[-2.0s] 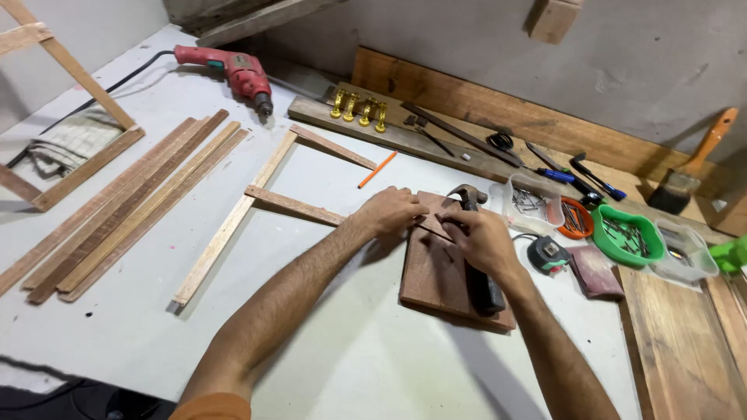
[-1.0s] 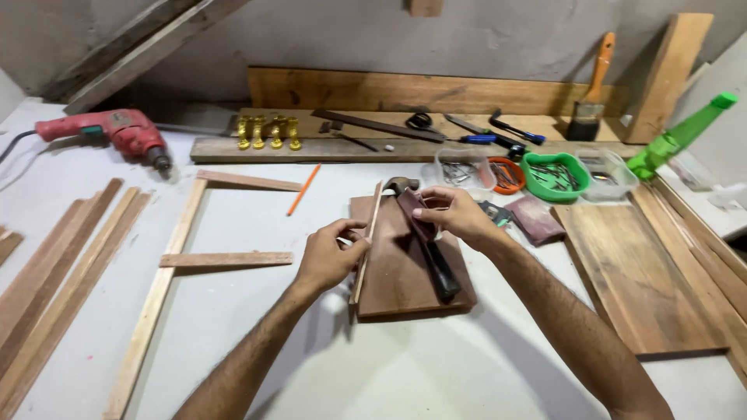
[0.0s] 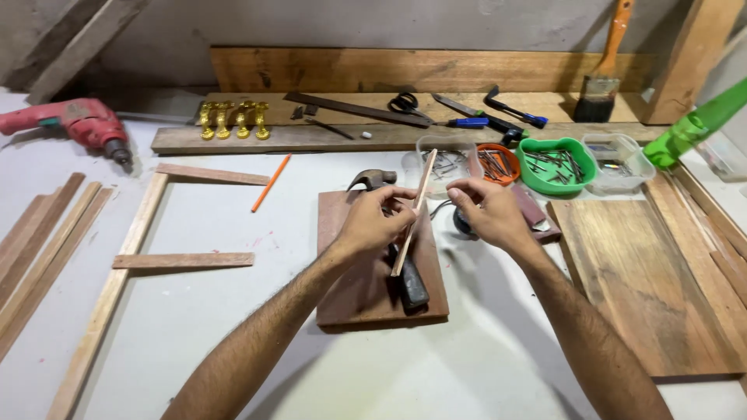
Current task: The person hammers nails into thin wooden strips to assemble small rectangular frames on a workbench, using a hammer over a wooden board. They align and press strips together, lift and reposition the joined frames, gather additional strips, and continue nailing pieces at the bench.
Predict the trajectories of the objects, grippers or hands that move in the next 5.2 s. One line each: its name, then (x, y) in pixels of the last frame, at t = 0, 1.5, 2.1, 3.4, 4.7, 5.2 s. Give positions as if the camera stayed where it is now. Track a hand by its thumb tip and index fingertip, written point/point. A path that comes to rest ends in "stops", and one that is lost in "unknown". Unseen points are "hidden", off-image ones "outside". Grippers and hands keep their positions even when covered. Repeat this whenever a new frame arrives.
claw hammer with black handle: (399, 254) (399, 254) (399, 254) (526, 295) (529, 284) (529, 284)
short thin wooden strip: (414, 212) (146, 213) (164, 202) (357, 206) (382, 273) (407, 274)
F-shaped wooden strip frame: (126, 261) (86, 229) (122, 188) (348, 192) (334, 211) (323, 192)
left hand: (413, 213)/(416, 196) (162, 240)/(139, 235) (182, 229)/(166, 208) (367, 239)/(365, 223) (357, 333)/(368, 264) (347, 307)/(357, 267)
right hand: (451, 196)/(450, 189) (213, 169)/(220, 164) (318, 194)/(330, 178) (509, 267)/(532, 263) (423, 280)/(405, 255) (451, 288)/(442, 260)

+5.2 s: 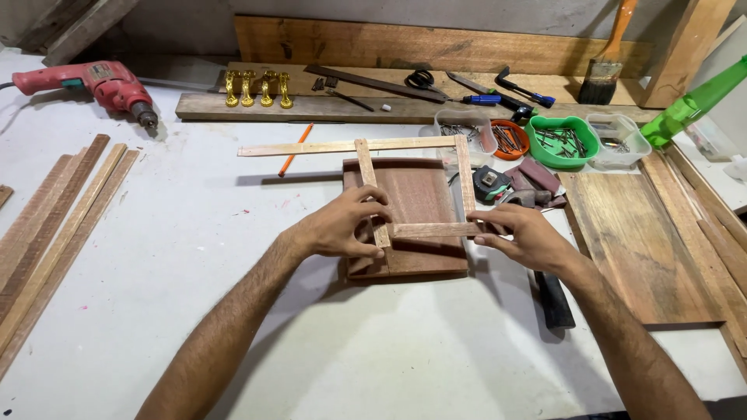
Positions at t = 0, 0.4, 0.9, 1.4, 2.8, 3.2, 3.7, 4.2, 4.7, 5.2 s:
short thin wooden strip: (434, 230) (390, 238) (381, 240) (401, 233) (346, 228) (343, 206) (342, 200) (344, 197) (365, 203) (365, 203)
F-shaped wooden strip frame: (362, 147) (336, 141) (324, 156) (321, 154) (309, 152) (301, 139) (297, 136) stops
left hand: (379, 259)/(388, 222) (360, 247)/(364, 213) (344, 256)/(341, 222) (416, 242)/(408, 224) (412, 220)/(413, 214) (407, 192)/(408, 187) (406, 181)/(404, 176) (413, 182)/(410, 174) (446, 147)/(442, 145) (450, 127)/(451, 124)
right hand: (477, 242)/(469, 217) (412, 248)/(417, 231) (428, 231)/(438, 198) (424, 242)/(424, 213) (428, 220)/(424, 212) (422, 191)/(418, 184) (420, 181)/(415, 174) (431, 184)/(428, 175) (476, 147)/(477, 142) (478, 124)/(467, 117)

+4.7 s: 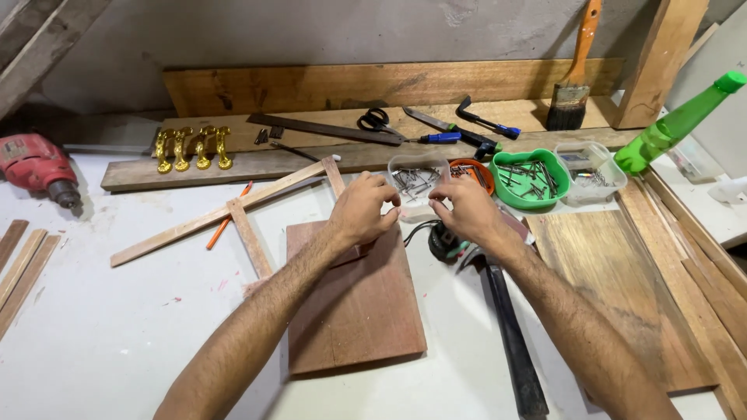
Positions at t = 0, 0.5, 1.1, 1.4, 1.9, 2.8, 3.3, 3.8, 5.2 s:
claw hammer with black handle: (504, 315) (504, 315) (504, 315) (504, 315) (504, 315) (513, 334) (524, 323) (408, 277) (400, 269)
short thin wooden strip: (306, 271) (306, 271) (306, 271) (306, 271) (306, 271) (306, 271) (306, 271) (284, 271) (287, 277)
small metal nail: hidden hidden hidden (424, 165) (448, 179) (475, 280) (362, 245) (366, 253) (358, 258)
left hand: (396, 211)/(393, 208) (407, 177)/(408, 172) (407, 181)/(415, 169) (419, 167)/(419, 159) (447, 180)/(444, 173) (472, 287)/(472, 283) (360, 241)/(360, 242) stops
right hand: (433, 205)/(433, 198) (438, 169)/(425, 163) (438, 183)/(421, 165) (433, 167)/(430, 157) (455, 180)/(450, 175) (496, 300)/(518, 302) (486, 288)/(495, 285) (377, 249)/(387, 244) (362, 256)/(368, 249)

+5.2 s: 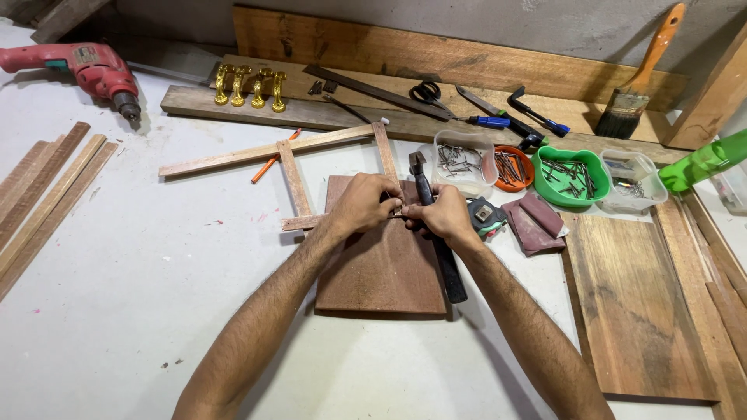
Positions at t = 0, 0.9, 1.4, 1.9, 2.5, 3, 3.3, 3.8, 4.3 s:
claw hammer with black handle: (437, 230) (465, 243) (466, 249) (465, 250) (459, 247) (451, 242) (451, 238) (452, 237) (446, 226)
short thin wooden strip: (324, 220) (326, 217) (326, 216) (325, 216) (323, 218) (328, 215) (339, 217) (344, 212) (331, 226)
F-shaped wooden strip frame: (285, 148) (283, 145) (283, 145) (281, 146) (281, 148) (279, 146) (277, 144) (278, 145) (232, 168)
orange pencil: (275, 157) (275, 157) (275, 157) (275, 157) (275, 157) (275, 157) (275, 157) (275, 157) (243, 154)
left hand: (400, 202)/(401, 199) (397, 202)/(399, 198) (397, 202)/(399, 196) (397, 203)/(397, 199) (396, 204)/(395, 200) (391, 203)/(397, 196) (380, 220)/(395, 182) (387, 210)/(394, 192) (366, 212)/(362, 191)
right hand: (404, 211)/(409, 206) (431, 203)/(439, 209) (426, 215)/(433, 218) (425, 219)/(432, 218) (425, 216)/(431, 214) (419, 212)/(428, 208) (419, 216)/(429, 207) (422, 211)/(433, 204) (416, 201)/(427, 191)

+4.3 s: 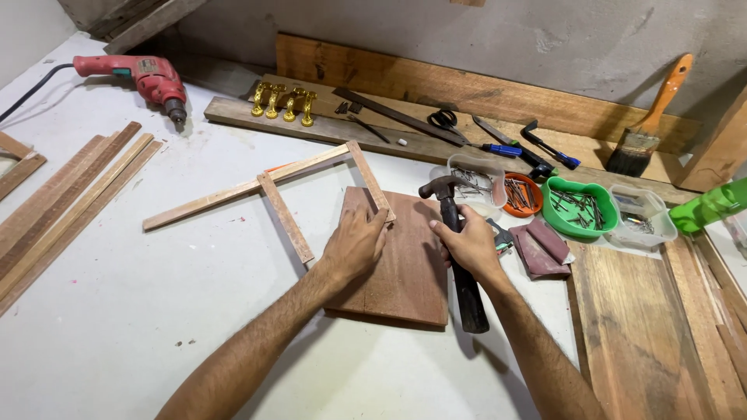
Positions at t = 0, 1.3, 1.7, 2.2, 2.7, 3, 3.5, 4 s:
claw hammer with black handle: (459, 251) (465, 242) (470, 234) (470, 232) (467, 230) (466, 230) (467, 231) (465, 236)
short thin wooden strip: (350, 241) (388, 240) stops
F-shaped wooden strip frame: (265, 181) (282, 211) stops
orange pencil: (277, 169) (295, 169) stops
left hand: (384, 231)/(382, 211) (415, 212)/(409, 198) (418, 213)/(412, 200) (415, 212)/(411, 199) stops
right hand: (433, 223)/(443, 216) (442, 216)/(450, 206) (443, 208)/(449, 195) (443, 203)/(450, 194) (442, 205)/(450, 191) (441, 202)/(448, 188) (442, 203)/(452, 186) (439, 207)/(447, 193)

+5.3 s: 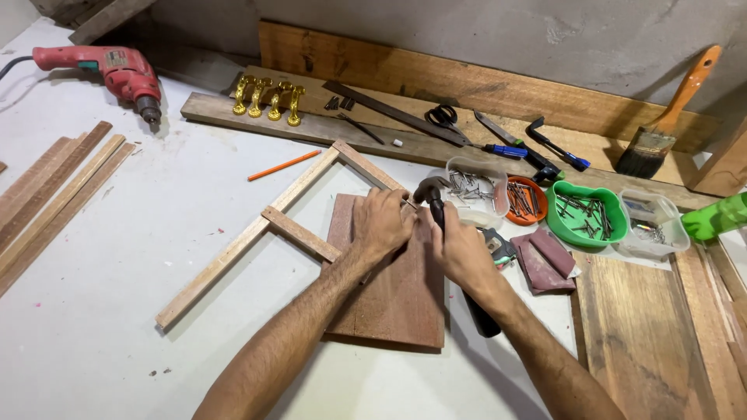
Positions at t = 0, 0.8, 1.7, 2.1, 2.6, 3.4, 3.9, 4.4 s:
claw hammer with black handle: (455, 253) (459, 251) (470, 300) (441, 336) (459, 356) (469, 357) stops
short thin wooden strip: (389, 245) (385, 247) (379, 252) (380, 247) (378, 231) (378, 220) (379, 219) (377, 214)
F-shaped wooden strip frame: (270, 215) (269, 217) (270, 220) (265, 221) (262, 245) (267, 264) stops
left hand: (412, 215)/(404, 196) (414, 219)/(404, 197) (407, 223)/(404, 196) (350, 295)/(367, 263) (375, 280)/(380, 258) (384, 269)/(384, 255) (383, 268)/(384, 258) (383, 267)/(379, 257)
right hand: (434, 224)/(443, 206) (435, 222)/(443, 206) (445, 259)/(455, 246) (432, 297)/(449, 281) (455, 328)/(475, 314) (392, 274)/(399, 261) (393, 268)/(394, 262) (390, 267)/(390, 254)

